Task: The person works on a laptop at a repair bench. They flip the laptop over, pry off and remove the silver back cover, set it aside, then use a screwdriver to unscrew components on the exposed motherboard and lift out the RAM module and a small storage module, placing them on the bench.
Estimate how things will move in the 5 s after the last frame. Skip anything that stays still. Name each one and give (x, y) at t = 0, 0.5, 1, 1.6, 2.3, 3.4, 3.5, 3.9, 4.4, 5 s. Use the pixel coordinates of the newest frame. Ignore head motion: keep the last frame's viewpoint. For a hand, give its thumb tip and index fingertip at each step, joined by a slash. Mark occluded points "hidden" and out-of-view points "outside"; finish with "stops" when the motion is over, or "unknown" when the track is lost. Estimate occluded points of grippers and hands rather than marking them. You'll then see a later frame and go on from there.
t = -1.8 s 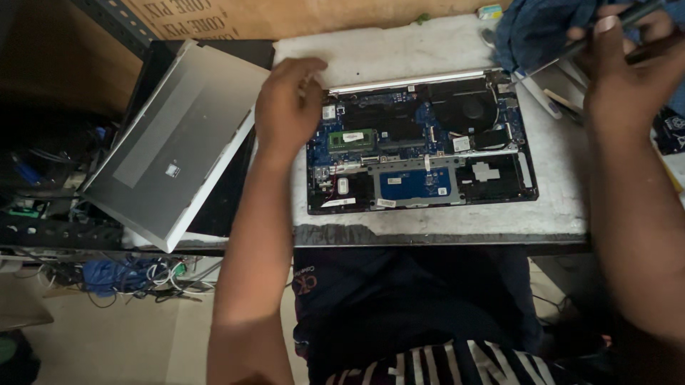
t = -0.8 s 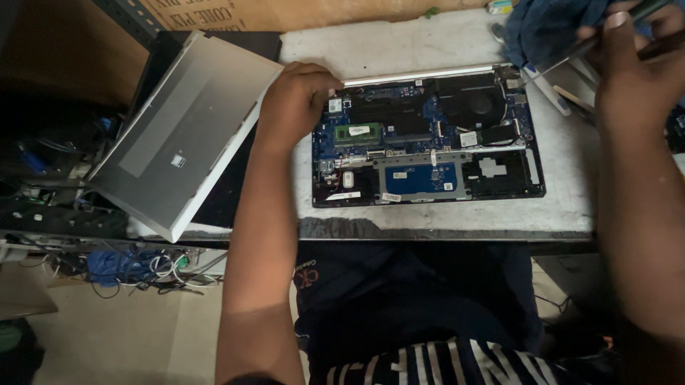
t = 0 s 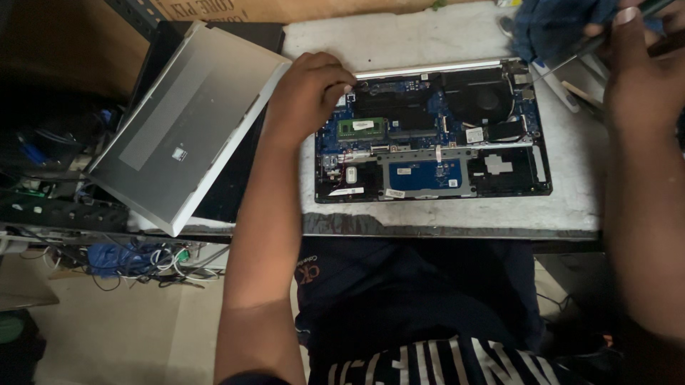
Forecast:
dark green-handled screwdriver: (606, 34) (605, 37) (602, 37) (591, 39) (594, 38) (551, 95) (549, 102) (547, 102) (544, 104) (539, 73)
black M.2 SSD with white label: (493, 133) (493, 133) (493, 133) (493, 133) (493, 133) (491, 130) (492, 130) (491, 129) (491, 130) (481, 100)
left hand: (346, 88)/(350, 81) (346, 87)/(348, 83) (346, 86)/(347, 82) (347, 83)/(343, 77) (311, 50)/(312, 45) (328, 61)/(330, 52) (328, 60)/(329, 51) (327, 61)/(329, 52) (327, 62)/(329, 53) (320, 57)/(320, 49)
right hand: (629, 19)/(628, 9) (625, 22)/(625, 10) (623, 25)/(621, 17) (612, 33)/outside (614, 34)/outside (523, 144)/(526, 112) (520, 147)/(523, 121) (521, 135)/(538, 123) (520, 137)/(544, 129) (510, 109)/(523, 91)

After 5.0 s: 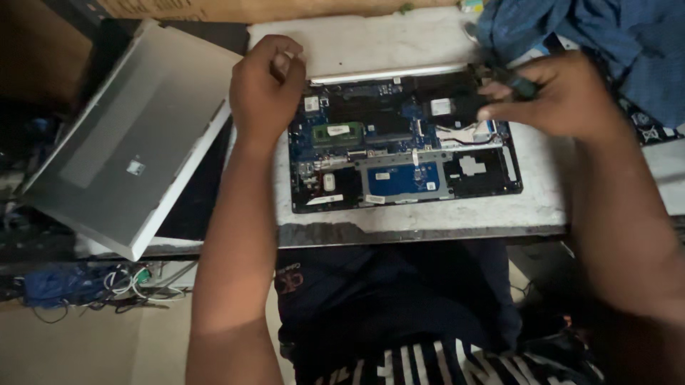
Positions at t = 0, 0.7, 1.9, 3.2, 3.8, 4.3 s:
dark green-handled screwdriver: (512, 80) (419, 8) (417, 95) (367, 91) (366, 72) (337, 6)
black M.2 SSD with white label: (458, 106) (369, 52) stops
green RAM module: (337, 133) (337, 133) (337, 133) (334, 130) (331, 109) (310, 45)
left hand: (297, 63)/(297, 54) (298, 62)/(296, 54) (313, 128)/(309, 116) (308, 123)/(303, 118) (304, 103)/(304, 100) (292, 72)/(282, 56)
right hand: (486, 114)/(497, 97) (402, 27)/(408, 14) (403, 117)/(417, 109) (362, 120)/(373, 113) (360, 101)/(358, 97) (322, 29)/(328, 13)

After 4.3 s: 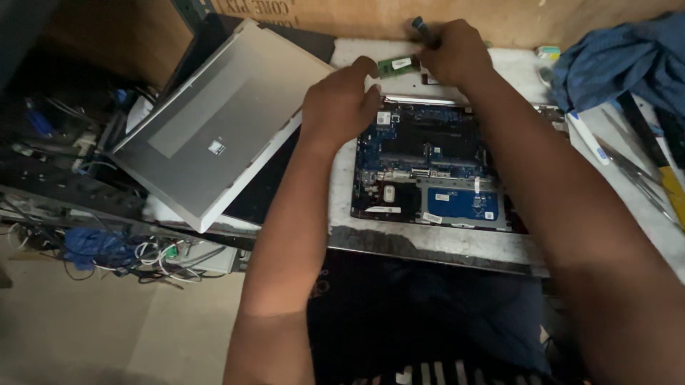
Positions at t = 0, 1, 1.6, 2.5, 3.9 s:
dark green-handled screwdriver: (427, 35) (676, 140) (659, 147) (655, 152) (651, 153)
left hand: (377, 88)/(372, 73) (400, 106)/(402, 101) (399, 110)/(400, 106) stops
right hand: (409, 54)/(416, 41) (645, 151)/outside (621, 157)/outside (656, 137)/outside (662, 134)/outside

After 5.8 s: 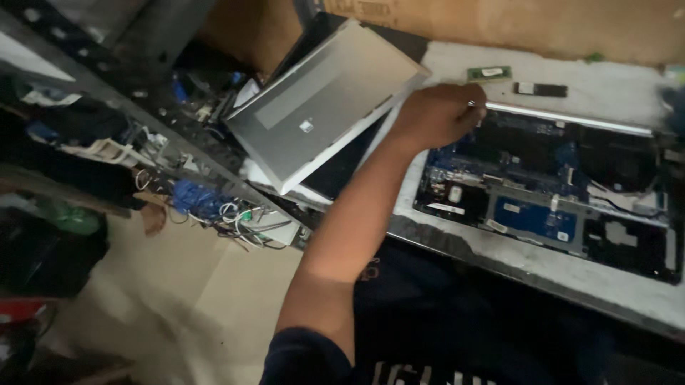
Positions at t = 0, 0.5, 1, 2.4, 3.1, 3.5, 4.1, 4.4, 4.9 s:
left hand: (478, 111)/(475, 104) (474, 119)/(477, 109) (477, 115)/(477, 111) (525, 165)/(529, 146) (493, 138)/(492, 134) (414, 101)/(413, 100) (406, 112)/(407, 109) (406, 113)/(408, 109) (458, 85)/(457, 84)

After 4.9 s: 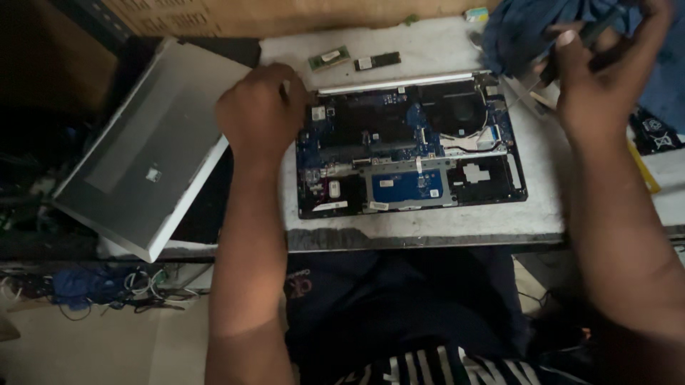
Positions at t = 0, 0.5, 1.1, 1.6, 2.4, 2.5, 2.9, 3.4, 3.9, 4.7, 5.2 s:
dark green-handled screwdriver: (567, 51) (569, 47) (574, 45) (567, 49) (535, 61) (537, 58) (536, 60) (541, 51) (566, 1) (535, 11) (525, 17)
left hand: (292, 78)/(291, 78) (289, 72)/(286, 73) (301, 74)/(292, 79) (306, 79)/(299, 84) (360, 124)/(356, 118) stops
right hand: (574, 58)/(625, 11) (576, 53)/(629, 5) (579, 54)/(627, 7) (571, 52)/(621, 5) (528, 60)/(577, 3) (524, 61)/(573, 3) (524, 62)/outside (529, 58)/outside (548, 6)/outside (516, 16)/outside (510, 24)/outside

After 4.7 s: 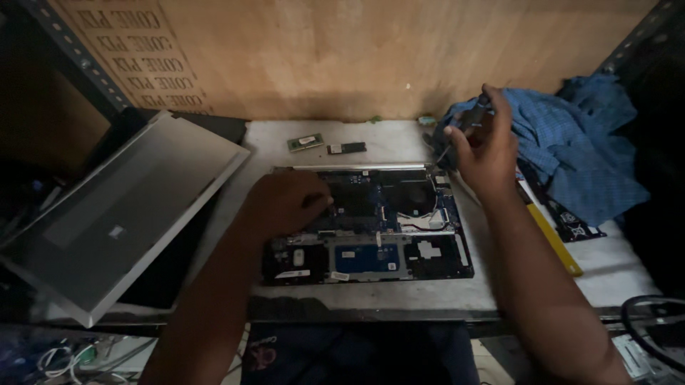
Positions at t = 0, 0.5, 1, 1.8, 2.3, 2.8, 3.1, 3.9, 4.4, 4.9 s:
right hand: (451, 129)/(489, 86) (446, 134)/(472, 94) (447, 134)/(468, 93) (447, 131)/(477, 97) (459, 122)/(477, 93) (449, 120)/(473, 93) (457, 120)/(473, 90) (450, 124)/(473, 90) (448, 127)/(477, 86) (449, 127)/(479, 86)

